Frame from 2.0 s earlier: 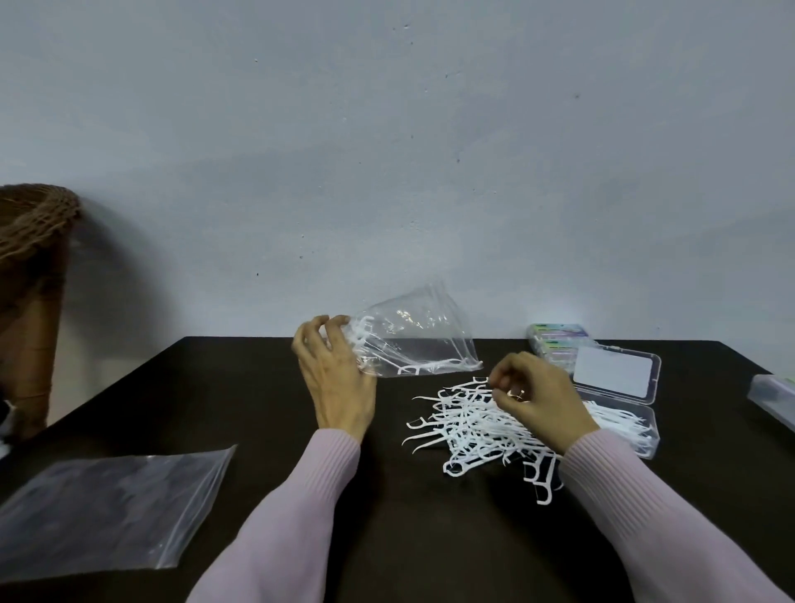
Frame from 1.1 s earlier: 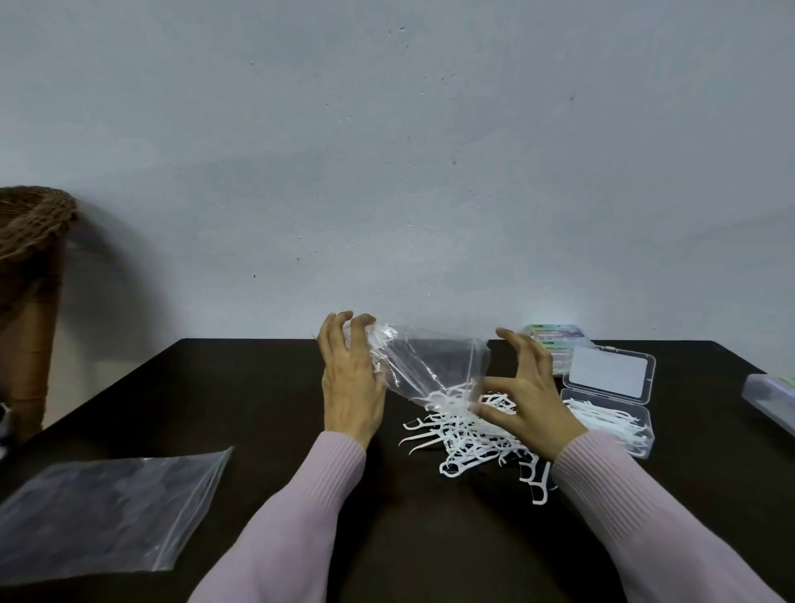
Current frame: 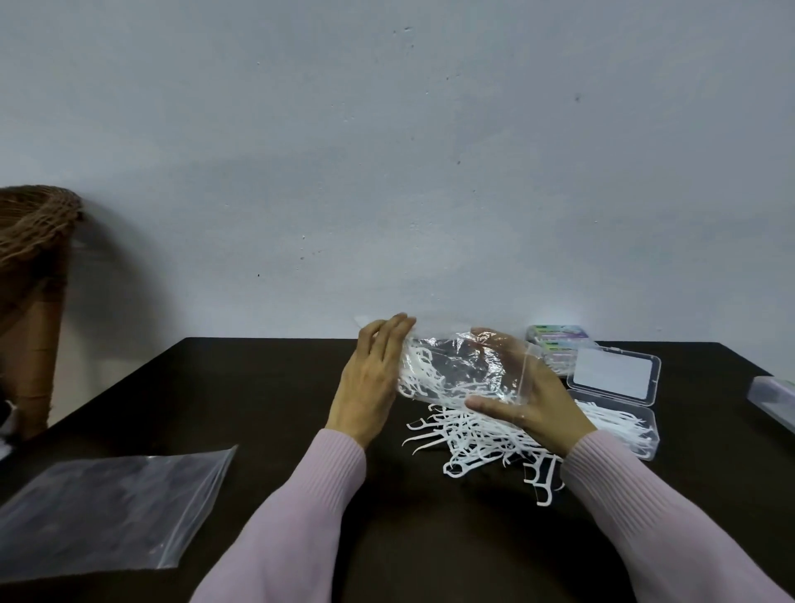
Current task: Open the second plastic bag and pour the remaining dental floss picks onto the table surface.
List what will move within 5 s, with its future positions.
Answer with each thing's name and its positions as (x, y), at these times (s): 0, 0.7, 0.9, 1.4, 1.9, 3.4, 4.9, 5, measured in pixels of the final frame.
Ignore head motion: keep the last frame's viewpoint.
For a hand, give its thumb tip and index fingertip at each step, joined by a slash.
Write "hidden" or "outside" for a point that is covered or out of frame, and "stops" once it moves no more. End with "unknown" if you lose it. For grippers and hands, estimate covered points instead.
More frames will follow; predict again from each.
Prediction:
clear zip plastic bag: (462, 367) (474, 392) (478, 391) (440, 369) (408, 352) (376, 315) (412, 358) (399, 349)
tangled batch of white floss picks: (425, 374) (446, 387) (452, 387) (444, 385) (433, 385) (370, 338) (393, 381) (390, 375)
left hand: (375, 382)/(405, 317) (430, 383)/(424, 334) (437, 398)/(430, 335) (377, 385)/(392, 331) (347, 367)/(357, 320) (329, 341)/(317, 304) (345, 352)/(350, 313) (342, 349)/(340, 310)
right hand: (460, 402)/(475, 335) (458, 405)/(455, 392) (466, 400)/(465, 372) (478, 397)/(476, 376) (503, 409)/(494, 394) (472, 412)/(468, 392) (488, 407)/(490, 406) (490, 408)/(487, 405)

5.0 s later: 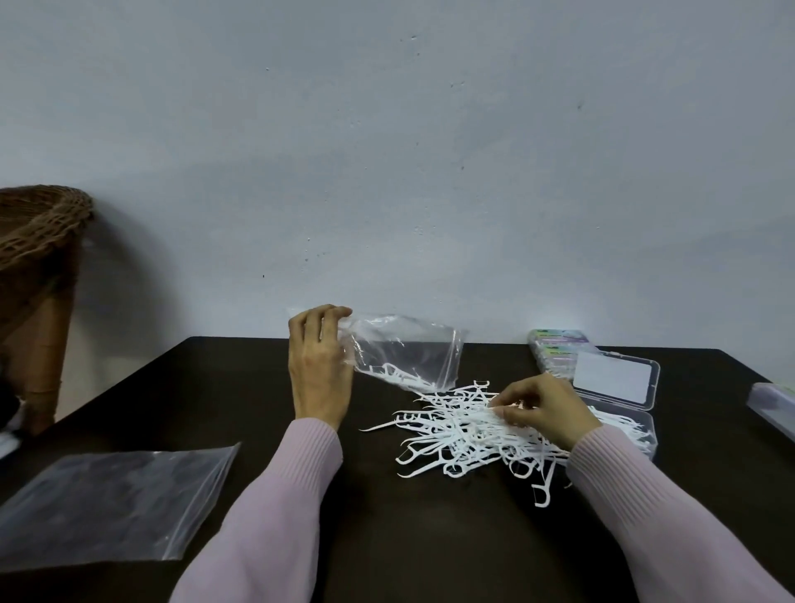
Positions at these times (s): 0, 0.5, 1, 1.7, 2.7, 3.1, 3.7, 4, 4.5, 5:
clear zip plastic bag: (401, 351) (443, 363) (445, 347) (447, 347) (424, 332) (401, 327) (432, 321) (432, 318) (424, 315) (427, 332)
tangled batch of white floss picks: (391, 375) (415, 381) (398, 344) (395, 345) (424, 373) (388, 355) (414, 361) (436, 373) (448, 385) hidden
left hand: (345, 350)/(344, 311) (394, 354)/(381, 317) (391, 354)/(358, 319) (364, 327)/(357, 312) (375, 330)/(383, 312) (356, 323)/(362, 306) (376, 320)/(387, 301) (375, 320)/(378, 302) (399, 318)/(412, 303) (407, 329)/(425, 309)
right hand: (490, 409)/(487, 407) (468, 384)/(457, 366) (478, 389)/(478, 360) (465, 416)/(453, 404) (476, 411)/(473, 401) (483, 416)/(478, 394) (470, 392)/(465, 390) (471, 389)/(467, 387) (475, 382)/(463, 374) (456, 411)/(460, 400)

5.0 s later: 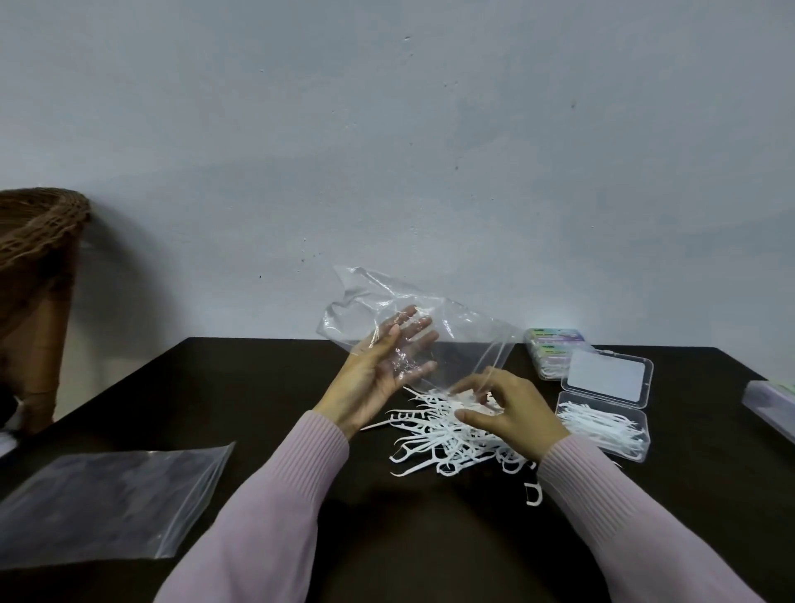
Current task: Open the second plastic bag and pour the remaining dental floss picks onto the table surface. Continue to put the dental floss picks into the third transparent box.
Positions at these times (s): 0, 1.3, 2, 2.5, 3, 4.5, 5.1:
clear zip plastic bag: (420, 331) (388, 367) (285, 414) (192, 439) (179, 472) (152, 486) (152, 486)
left hand: (399, 328)/(417, 308) (337, 357)/(299, 336) (170, 428)/(184, 368) (23, 483)/(62, 435) (41, 486)/(61, 420) (324, 443)/(338, 387) (539, 476)/(519, 402)
right hand: (449, 409)/(453, 399) (458, 386)/(457, 354) (334, 417)/(329, 375) (219, 431)/(223, 385) (191, 472)/(215, 428) (349, 444)/(339, 417) (554, 462)/(554, 431)

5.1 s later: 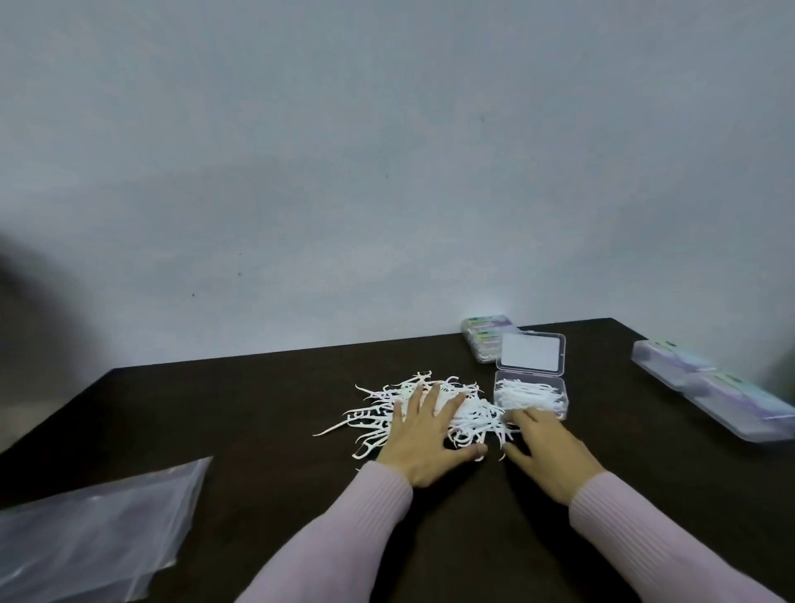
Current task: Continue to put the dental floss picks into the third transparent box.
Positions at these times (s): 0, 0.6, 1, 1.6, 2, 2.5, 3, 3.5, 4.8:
pile of white floss picks: (422, 414) (409, 415) (412, 411) (426, 396) stops
small bunch of white floss picks: hidden hidden hidden (380, 389) (383, 364) (442, 334) (490, 333) (500, 340) (505, 330)
small bunch of white floss picks: hidden hidden hidden (453, 372) (469, 352) (544, 337) (538, 360) (547, 360) (556, 357)
left hand: (485, 446)/(463, 385) (380, 411)/(396, 387) (398, 404)/(403, 391) (386, 391)/(389, 381) (378, 375)/(380, 365) (437, 343)/(436, 335) (491, 341)/(489, 337) (500, 348)/(499, 345) (502, 334)/(502, 331)
right hand: (497, 432)/(494, 405) (439, 408)/(422, 382) (430, 405)/(422, 388) (449, 384)/(450, 379) (468, 368)/(470, 355) (542, 345)/(551, 331) (532, 367)/(535, 366) (541, 364)/(541, 359) (558, 349)/(558, 343)

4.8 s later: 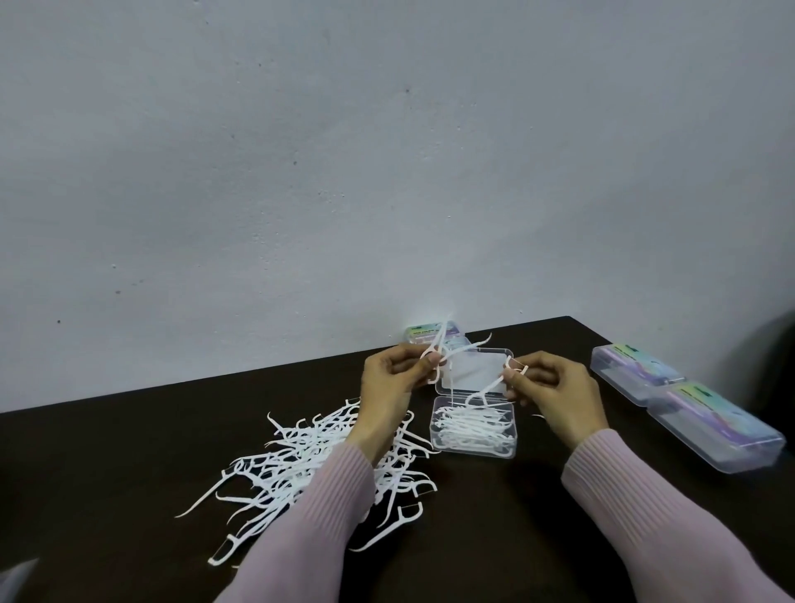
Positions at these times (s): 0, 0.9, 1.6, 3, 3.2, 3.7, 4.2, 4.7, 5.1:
small bunch of white floss picks: (442, 349) (449, 352) (461, 388) hidden hidden hidden hidden hidden hidden
small bunch of white floss picks: (503, 379) (509, 372) (531, 360) hidden hidden hidden hidden hidden hidden
single white floss pick: hidden hidden hidden hidden hidden (540, 423) (502, 392) hidden hidden
left hand: (437, 356)/(439, 351) (446, 355)/(450, 350) (451, 378)/(451, 371) (458, 387)/(467, 382) (442, 396)/(458, 389) (476, 406)/(478, 386) (456, 403)/(476, 391) (431, 394)/(453, 386) (451, 398)/(454, 389)
right hand: (505, 370)/(504, 363) (479, 386)/(485, 369) (517, 355)/(514, 360) (486, 385)/(482, 374) (470, 404)/(458, 393) (545, 420)/(553, 400) (493, 388)/(493, 382) (481, 404)/(472, 396) (479, 409)/(469, 393)

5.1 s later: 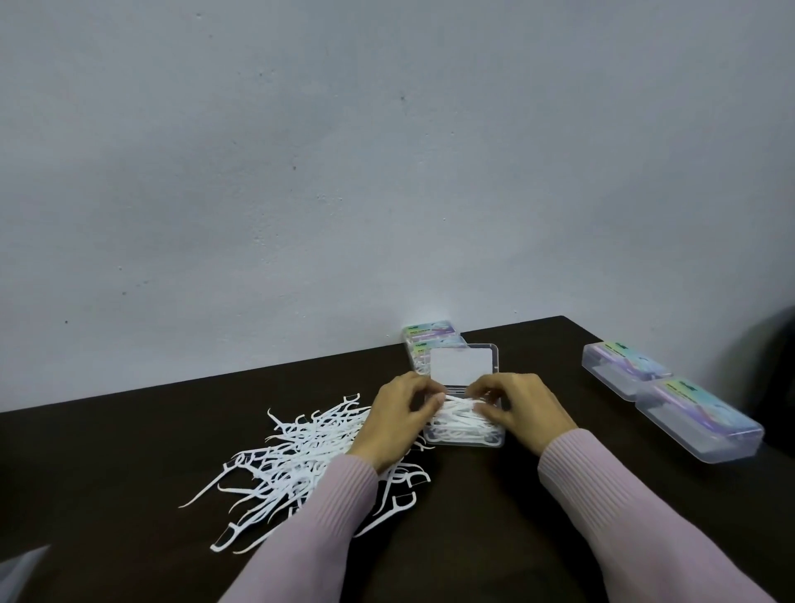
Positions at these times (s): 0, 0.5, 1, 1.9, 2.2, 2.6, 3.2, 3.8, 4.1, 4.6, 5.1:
pile of white floss picks: (312, 459) (312, 459) (312, 459) (312, 459) (312, 459) (288, 483) (286, 485) (310, 463) stops
small bunch of white floss picks: hidden hidden hidden hidden hidden hidden (300, 459) (325, 383) (381, 361) (469, 371) (473, 402)
small bunch of white floss picks: hidden hidden hidden hidden hidden hidden (360, 441) (415, 376) (469, 384) (464, 407) hidden
left hand: (444, 393)/(448, 385) (442, 398)/(448, 385) (423, 385)/(443, 381) (416, 389)/(439, 383) (350, 422)/(368, 421) (313, 510)/(315, 448) (300, 459)/(304, 448) (313, 404)/(313, 393) (376, 374)/(377, 361) (460, 370)/(461, 363) (460, 380)/(456, 368)
right hand: (472, 404)/(462, 389) (487, 388)/(480, 380) (483, 391)/(476, 382) (468, 395)/(457, 390) (410, 427)/(398, 423) (355, 455)/(340, 430) (361, 439)/(352, 432) (437, 384)/(433, 376) (492, 387)/(481, 377) (473, 393)/(467, 383) (501, 380)/(506, 373)

